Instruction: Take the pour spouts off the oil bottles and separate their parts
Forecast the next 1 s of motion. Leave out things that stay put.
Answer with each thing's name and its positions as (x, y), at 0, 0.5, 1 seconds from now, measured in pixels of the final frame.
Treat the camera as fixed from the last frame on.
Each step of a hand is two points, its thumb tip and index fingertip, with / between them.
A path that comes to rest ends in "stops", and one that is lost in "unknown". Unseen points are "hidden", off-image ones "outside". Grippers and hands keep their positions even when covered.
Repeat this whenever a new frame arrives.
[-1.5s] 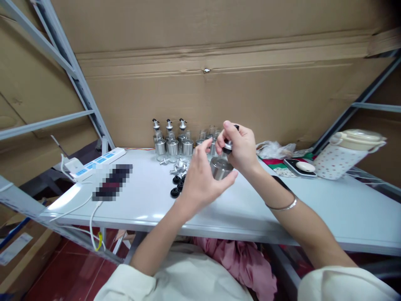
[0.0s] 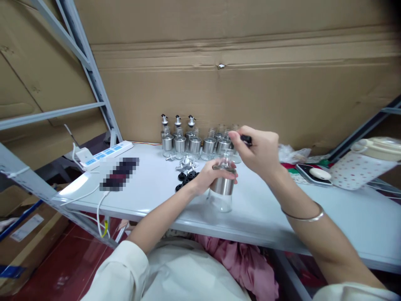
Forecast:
glass oil bottle with steel sleeve: (222, 183) (219, 155) (210, 148)
black and silver pour spout: (242, 139) (238, 138) (221, 137)
left hand: (235, 178)/(232, 168) (206, 140)/(204, 135) (151, 142)/(153, 140)
right hand: (230, 133)/(233, 146) (223, 142)/(228, 145) (213, 139)/(215, 142)

